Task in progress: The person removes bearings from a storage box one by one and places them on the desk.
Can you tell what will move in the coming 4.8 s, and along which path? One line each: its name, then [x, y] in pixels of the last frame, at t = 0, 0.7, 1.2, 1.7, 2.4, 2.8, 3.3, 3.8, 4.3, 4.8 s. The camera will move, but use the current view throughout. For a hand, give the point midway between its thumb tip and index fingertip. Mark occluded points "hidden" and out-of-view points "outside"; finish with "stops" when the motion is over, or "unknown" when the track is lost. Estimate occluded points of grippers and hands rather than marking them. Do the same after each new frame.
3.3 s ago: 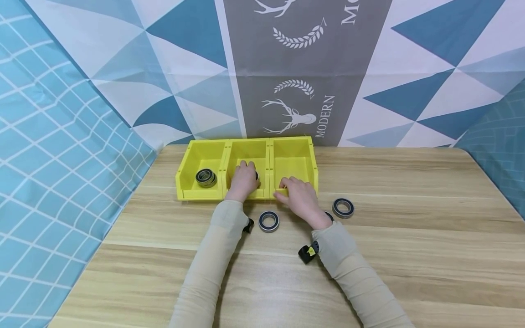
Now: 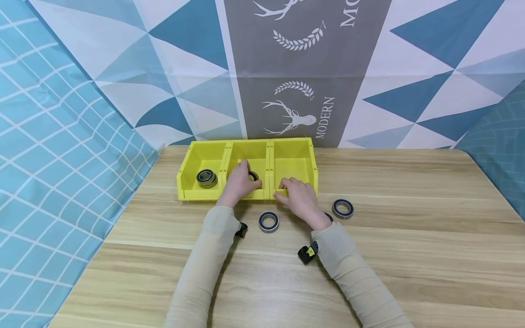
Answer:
black and silver ball bearing: [252, 177] [252, 175] [249, 177] [250, 185] [249, 192] [249, 200] [248, 212] [249, 216] stops
left hand: [251, 176] [251, 175] [249, 178] [250, 186] [248, 192] [249, 202] [246, 215] [247, 221] stops

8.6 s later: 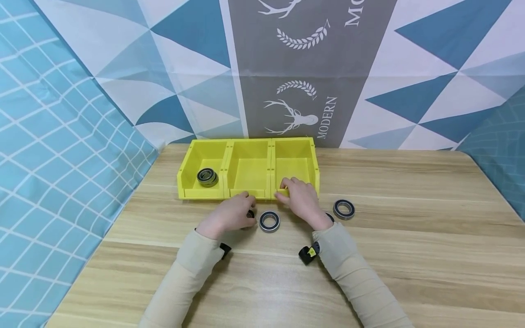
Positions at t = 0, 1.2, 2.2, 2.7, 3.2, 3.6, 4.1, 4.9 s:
left hand: [250, 216] [208, 169] [209, 171] [209, 173] [208, 174] [207, 174] stops

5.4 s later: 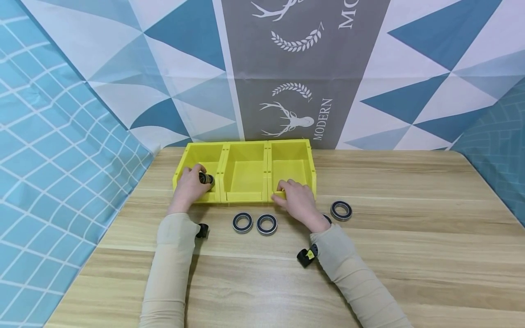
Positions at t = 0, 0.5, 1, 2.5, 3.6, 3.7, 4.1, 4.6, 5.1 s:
black and silver ball bearing: [203, 178] [203, 178] [203, 177] [211, 187] [220, 205] [220, 206] [220, 210] [221, 215] [222, 218]
left hand: [201, 178] [199, 180] [199, 178] [209, 193] [219, 212] [219, 214] [219, 218] [217, 225] [217, 227]

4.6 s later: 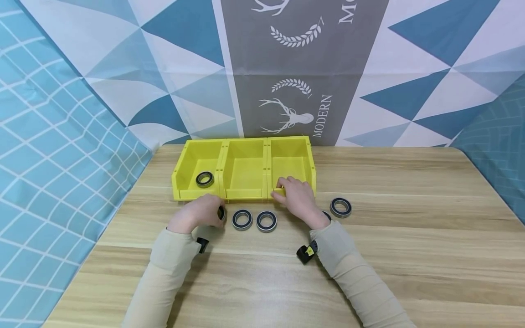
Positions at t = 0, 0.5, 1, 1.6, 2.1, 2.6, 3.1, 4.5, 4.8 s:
left hand: [216, 222] [216, 224] [219, 219] [220, 218] [221, 216] [221, 217] [219, 212] [205, 180] [204, 179]

